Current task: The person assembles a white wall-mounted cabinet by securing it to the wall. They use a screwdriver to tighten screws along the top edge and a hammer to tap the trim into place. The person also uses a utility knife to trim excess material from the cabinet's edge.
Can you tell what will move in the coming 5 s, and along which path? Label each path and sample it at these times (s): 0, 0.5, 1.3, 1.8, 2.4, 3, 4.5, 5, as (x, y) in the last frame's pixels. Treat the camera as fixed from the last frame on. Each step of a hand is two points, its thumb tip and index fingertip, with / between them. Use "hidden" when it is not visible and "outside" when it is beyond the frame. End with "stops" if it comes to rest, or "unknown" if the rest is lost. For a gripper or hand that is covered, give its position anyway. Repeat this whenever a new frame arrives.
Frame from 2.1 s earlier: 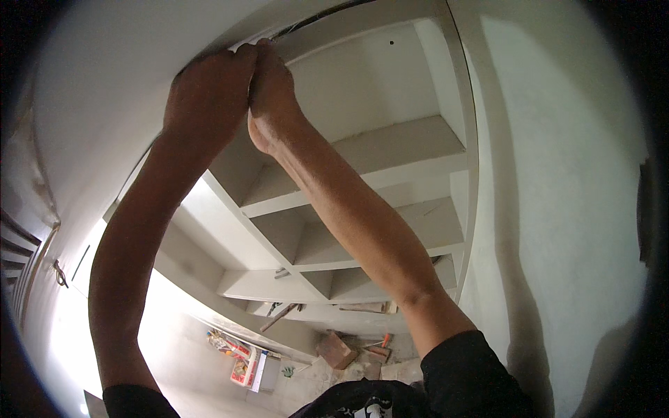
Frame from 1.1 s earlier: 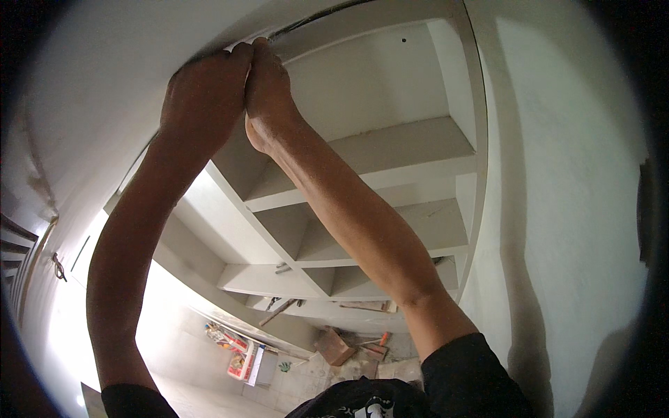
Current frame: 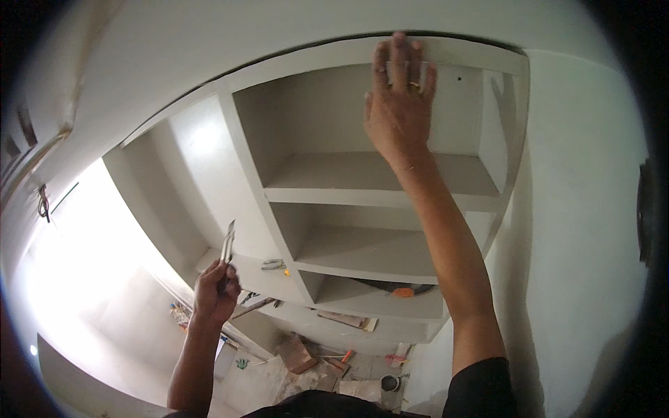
silver utility knife: (227, 251) (246, 134) (340, 32) (345, 33) (330, 29) (340, 33) (332, 29) (290, 40)
left hand: (222, 263)/(225, 265) (235, 151)/(233, 142) (323, 57)/(330, 49) (325, 54)/(333, 44) (322, 53)/(325, 44) (318, 59)/(321, 48) (322, 58)/(326, 45) (281, 62)/(279, 59)
right hand: (373, 87)/(381, 45) (315, 117)/(324, 98) (353, 39)/(325, 51) (352, 39)/(326, 36) (347, 40)/(320, 45) (348, 41)/(317, 45) (350, 41)/(318, 37) (306, 44)/(280, 48)

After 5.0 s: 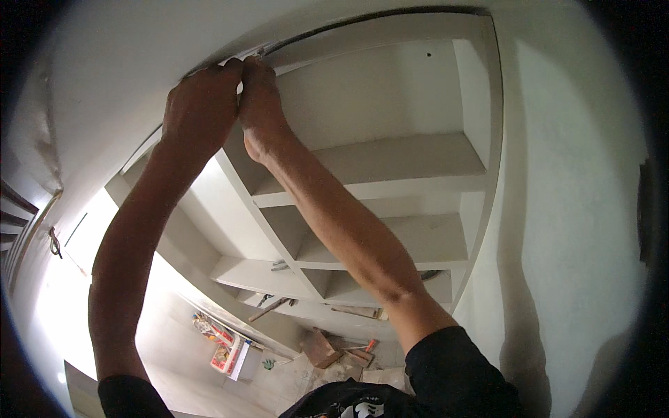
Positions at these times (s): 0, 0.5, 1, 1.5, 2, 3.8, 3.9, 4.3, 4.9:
silver utility knife: (238, 57) (217, 232) (221, 124) (261, 51) (255, 52) (263, 53) (263, 54) (258, 52) (241, 63)
left hand: (232, 81)/(232, 77) (210, 248)/(208, 248) (214, 141)/(212, 136) (247, 77)/(249, 72) (243, 75)/(246, 70) (248, 79)/(253, 66) (247, 80)/(252, 66) (243, 80)/(247, 70) (232, 89)/(235, 76)
right hand: (252, 58)/(234, 65) (297, 91)/(296, 51) (274, 103)/(278, 96) (257, 58)/(249, 65) (257, 67)/(248, 70) (259, 68)/(248, 69) (261, 66)/(248, 69) (257, 64)/(241, 63) (243, 75)/(236, 71)

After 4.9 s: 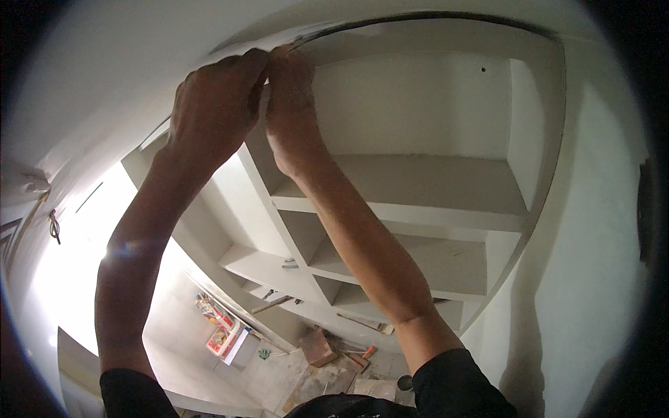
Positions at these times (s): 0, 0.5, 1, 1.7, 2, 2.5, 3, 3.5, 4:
silver utility knife: (270, 49) (289, 43) (193, 224) (336, 332) (336, 336) (340, 364) hidden hidden hidden
left hand: (257, 79)/(261, 63) (270, 70)/(272, 58) (193, 244)/(194, 252) (331, 340)/(337, 342) (333, 344)/(339, 345) (336, 374)/(341, 375) (354, 370)/(358, 374) (348, 374)/(350, 378) (348, 389)/(350, 392)
right hand: (270, 64)/(264, 59) (286, 57)/(277, 58) (264, 125)/(268, 89) (520, 93)/(547, 53) (519, 97)/(541, 55) (521, 102)/(539, 62) (520, 103)/(543, 65) (516, 176)/(519, 158) (310, 140)/(297, 112)

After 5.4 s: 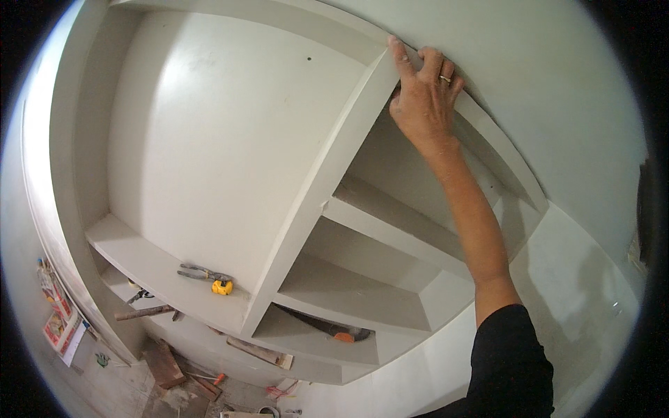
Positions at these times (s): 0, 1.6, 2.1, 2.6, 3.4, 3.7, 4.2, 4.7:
silver utility knife: hidden (196, 334) (215, 298) (223, 306) stops
claw hammer with wooden handle: (144, 312) (144, 312) (144, 312) (142, 330) (141, 362) (188, 353) (332, 102) (370, 88)
left hand: outside (202, 343)/(192, 339) (214, 300)/(209, 293) (152, 317)/(148, 310) (181, 388)/(183, 393) (196, 361)/(199, 359) (333, 134)/(304, 141) (371, 113)/(344, 119)

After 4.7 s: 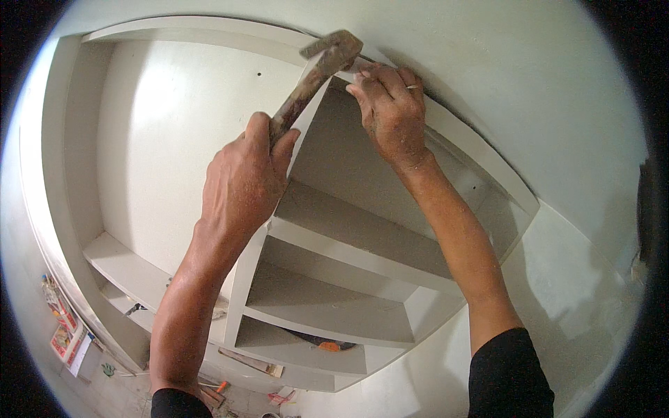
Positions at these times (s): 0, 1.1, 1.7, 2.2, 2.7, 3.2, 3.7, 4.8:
claw hammer with wooden handle: (295, 104) (299, 118) (278, 114) (298, 119) (298, 119) (238, 171) (182, 305) (214, 121)
left hand: (291, 133)/(268, 142) (314, 137)/(285, 153) (298, 131)/(275, 150) (306, 138)/(279, 148) (311, 130)/(285, 144) (281, 170)/(265, 189) (200, 312)/(201, 318) (297, 132)/(276, 138)
right hand: (354, 91)/(360, 79) (353, 89)/(358, 77) (353, 87)/(359, 76) (352, 90)/(360, 76) (353, 85)/(361, 72) (363, 84)/(342, 54) (372, 88)/(357, 63) (357, 90)/(364, 61)

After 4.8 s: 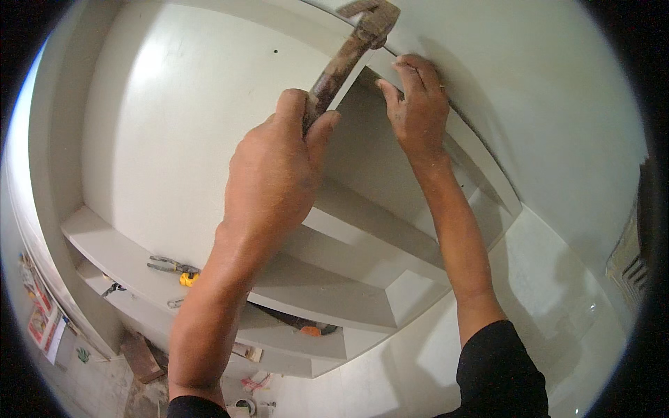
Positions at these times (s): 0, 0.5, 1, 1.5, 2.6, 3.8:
claw hammer with wooden handle: (327, 86) (349, 103) (343, 103) (350, 93) (335, 117) (173, 358)
left hand: (346, 115)/(318, 116) (349, 125)/(321, 124) (354, 121)/(324, 130) (357, 122)/(326, 125) (345, 145)/(313, 155) (181, 362)/(182, 369)
right hand: (381, 84)/(393, 59) (381, 84)/(396, 65) (379, 86)/(396, 68) (383, 85)/(401, 69) (381, 85)/(394, 68) (361, 87)/(378, 48)

